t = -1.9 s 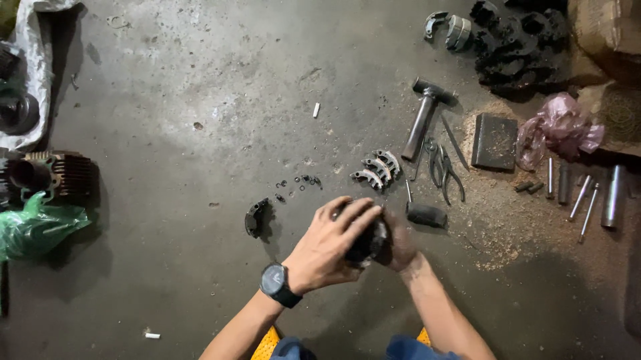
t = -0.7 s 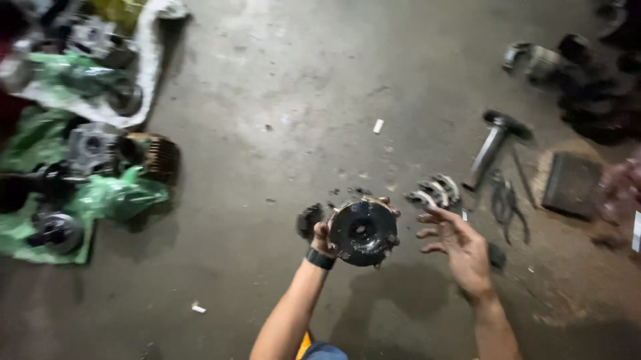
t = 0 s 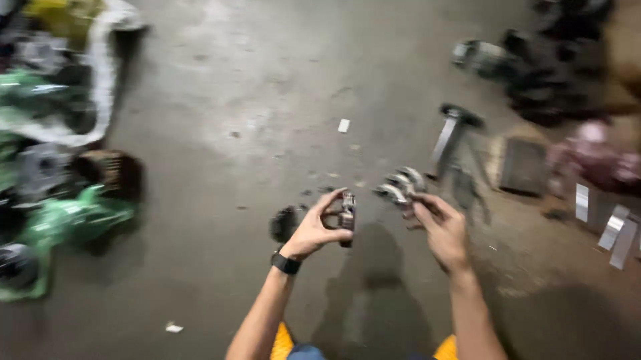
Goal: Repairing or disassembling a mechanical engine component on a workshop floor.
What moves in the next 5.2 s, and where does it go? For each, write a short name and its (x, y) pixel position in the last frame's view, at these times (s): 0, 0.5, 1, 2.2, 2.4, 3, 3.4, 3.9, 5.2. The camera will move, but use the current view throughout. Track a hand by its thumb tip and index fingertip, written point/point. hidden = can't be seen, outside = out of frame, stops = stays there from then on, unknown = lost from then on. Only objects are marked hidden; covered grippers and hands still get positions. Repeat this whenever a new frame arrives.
round black clutch assembly: (347, 219) (361, 231) (360, 230) (343, 205) (330, 220) (343, 221) (367, 230) (358, 225) (356, 217)
left hand: (351, 242)/(345, 194) (360, 252)/(363, 207) (353, 255)/(360, 210) (314, 208)/(339, 189) (296, 217)/(326, 197) (320, 227)/(340, 201) (362, 250)/(380, 213) (355, 240)/(339, 206) (350, 222)/(350, 202)
right hand: (418, 207)/(413, 198) (485, 209)/(485, 207) (434, 214)/(434, 212) (399, 218)/(397, 215) (399, 223)/(396, 220) (396, 229)/(395, 226) (410, 234)/(409, 233) (471, 184)/(477, 181) (370, 221)/(374, 218)

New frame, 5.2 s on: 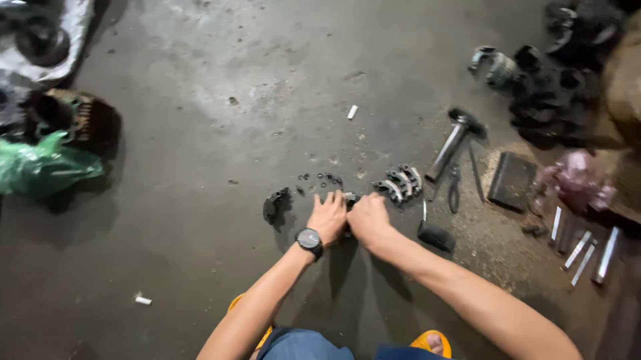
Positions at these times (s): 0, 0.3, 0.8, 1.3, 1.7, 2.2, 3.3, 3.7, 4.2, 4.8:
round black clutch assembly: (347, 214) (349, 211) (350, 209) (348, 206) (356, 223) (353, 219) (353, 217) (352, 226) (343, 218) (350, 225)
dark-handled needle-nose pliers: hidden hidden hidden (398, 237) (401, 255) (376, 223) (381, 229) (402, 239) (388, 235) (372, 231)
left hand: (340, 218)/(342, 197) (338, 217)/(336, 202) (340, 213)/(336, 197) (349, 219)/(334, 191) (356, 220)/(363, 209) (350, 227)/(346, 195) (345, 220)/(344, 199) (349, 230)/(369, 211) (344, 228)/(344, 219) (346, 230)/(345, 223)
right hand: (360, 220)/(364, 217) (372, 220)/(367, 215) (372, 206)/(375, 207) (397, 251)/(394, 225) (403, 267)/(404, 247) (394, 239)/(378, 220) (397, 250)/(380, 227) (405, 252)/(401, 231) (357, 230)/(361, 226) (388, 245)/(372, 231)

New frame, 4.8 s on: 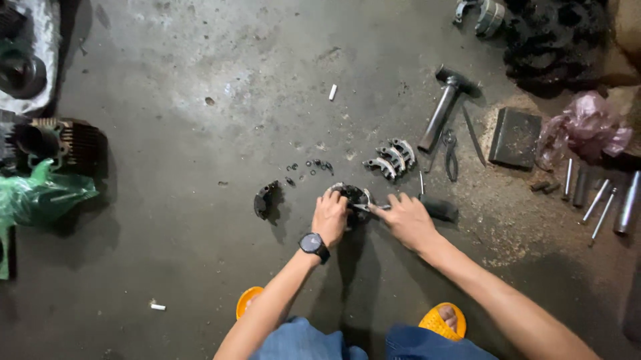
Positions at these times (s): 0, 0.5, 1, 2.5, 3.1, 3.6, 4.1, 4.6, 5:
dark-handled needle-nose pliers: (373, 208) (383, 202) (404, 200) stops
silver slip-joint pliers: (451, 154) (451, 154) (451, 154) (451, 154) (451, 154) (451, 154) (452, 140) (494, 139) (389, 191)
left hand: (346, 211)/(344, 204) (344, 211)/(344, 204) (347, 217)/(348, 200) (342, 211)/(340, 202) (337, 213)/(340, 201) (337, 219)/(340, 201) stops
right hand: (391, 221)/(372, 208) (410, 205)/(381, 198) (405, 214)/(409, 194) (370, 218)/(361, 198) (354, 197)/(354, 188) (352, 199)/(354, 193) (442, 140)/(459, 135) (485, 132)/(487, 128) (385, 196)/(379, 203)

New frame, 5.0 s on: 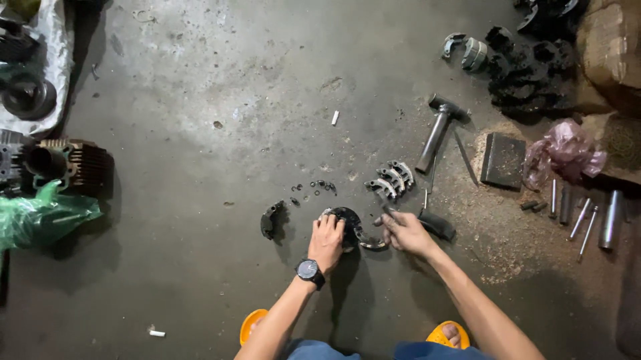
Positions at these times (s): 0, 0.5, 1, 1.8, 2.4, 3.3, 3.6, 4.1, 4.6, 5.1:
dark-handled needle-nose pliers: (408, 221) (408, 221) (408, 221) (408, 221) (408, 221) (408, 221) (408, 221) (408, 221) (400, 215) (400, 207)
silver slip-joint pliers: (388, 212) (375, 222) (367, 226) (368, 202) (368, 186) (411, 157) stops
left hand: (338, 239)/(341, 220) (341, 237)/(343, 221) (343, 238)/(343, 220) (347, 237)/(347, 225) (346, 237)/(346, 222) (333, 245)/(340, 227) (345, 239)/(344, 207) (348, 235)/(336, 206) (350, 234)/(333, 208) (345, 235)/(330, 207)
right hand: (384, 217)/(378, 223) (374, 216)/(378, 217) (365, 221)/(370, 235) (371, 225)/(374, 223) (376, 189)/(385, 188) (393, 203)/(401, 189) (376, 226)/(380, 216) (354, 222)/(369, 212) (383, 217)/(394, 204) (395, 212)/(393, 192)

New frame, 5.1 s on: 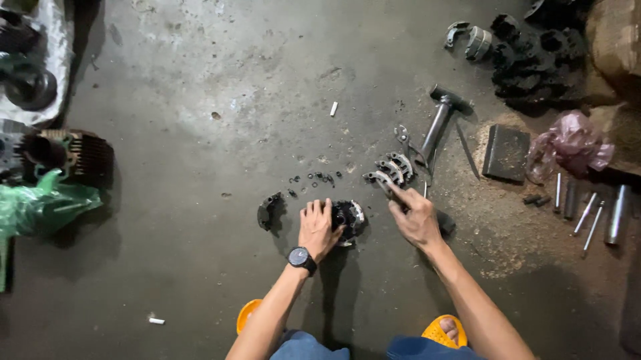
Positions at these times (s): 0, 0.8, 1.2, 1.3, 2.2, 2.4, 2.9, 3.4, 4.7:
dark-handled needle-nose pliers: (397, 199) (370, 212) (366, 213) (365, 213) (416, 249) stops
silver slip-joint pliers: (411, 149) (411, 149) (411, 149) (411, 149) (411, 149) (411, 149) (411, 149) (411, 149) (380, 206)
right hand: (393, 205)/(391, 185) (384, 222)/(365, 214) (357, 224)/(360, 220) (375, 214)/(356, 210) (356, 217)/(357, 203) (356, 216)/(359, 206) (355, 215)/(357, 204) (355, 217)/(357, 206) (385, 212)/(394, 215)

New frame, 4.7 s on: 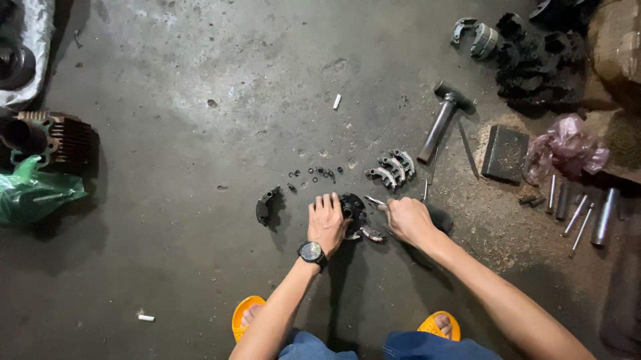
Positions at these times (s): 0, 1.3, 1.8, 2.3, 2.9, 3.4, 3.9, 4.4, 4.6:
silver slip-joint pliers: (381, 204) (370, 205) (371, 208) (371, 210) (374, 193) (377, 175) (405, 177) (357, 195) (362, 188)
right hand: (386, 210)/(395, 214) (370, 204)/(382, 204) (372, 212)/(376, 211) (377, 214)/(386, 218) (378, 218)/(383, 220) (375, 182)/(390, 188) (402, 170)/(399, 176) (356, 184)/(357, 196) (362, 176)/(360, 187)

